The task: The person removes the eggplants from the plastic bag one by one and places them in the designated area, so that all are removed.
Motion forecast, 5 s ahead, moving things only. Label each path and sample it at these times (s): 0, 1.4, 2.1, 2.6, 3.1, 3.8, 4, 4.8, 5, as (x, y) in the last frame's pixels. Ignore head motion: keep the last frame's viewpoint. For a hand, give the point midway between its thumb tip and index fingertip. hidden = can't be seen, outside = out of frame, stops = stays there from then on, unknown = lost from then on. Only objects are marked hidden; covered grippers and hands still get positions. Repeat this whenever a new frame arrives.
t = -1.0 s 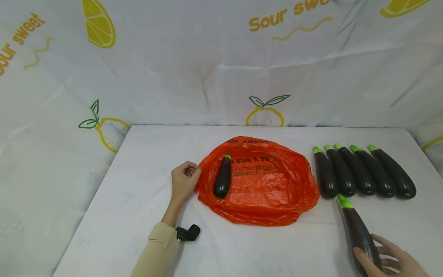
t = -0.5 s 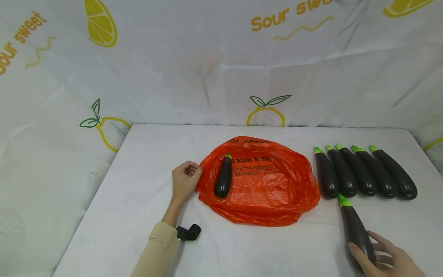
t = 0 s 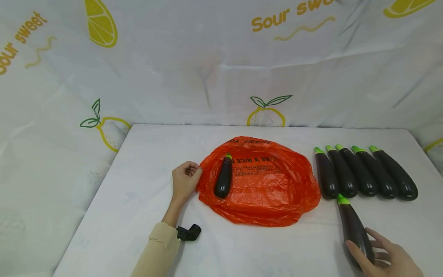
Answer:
dark purple eggplant with green stem: (224, 177) (224, 177) (224, 177) (224, 177) (224, 177) (224, 177) (224, 177) (241, 178) (249, 180)
right hand: (366, 244) (346, 215) (299, 192) (265, 180) (246, 175) (229, 177) (229, 178) (247, 181) (254, 183)

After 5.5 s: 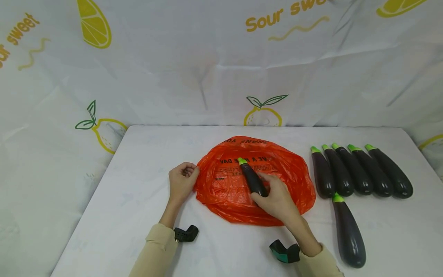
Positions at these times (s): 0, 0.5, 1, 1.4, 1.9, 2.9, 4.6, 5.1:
dark purple eggplant with green stem: (253, 180) (253, 181) (256, 183) (263, 187) (278, 191) (335, 212) hidden hidden
right hand: (260, 185) (258, 187) (262, 188) (269, 191) (285, 197) (344, 221) unknown

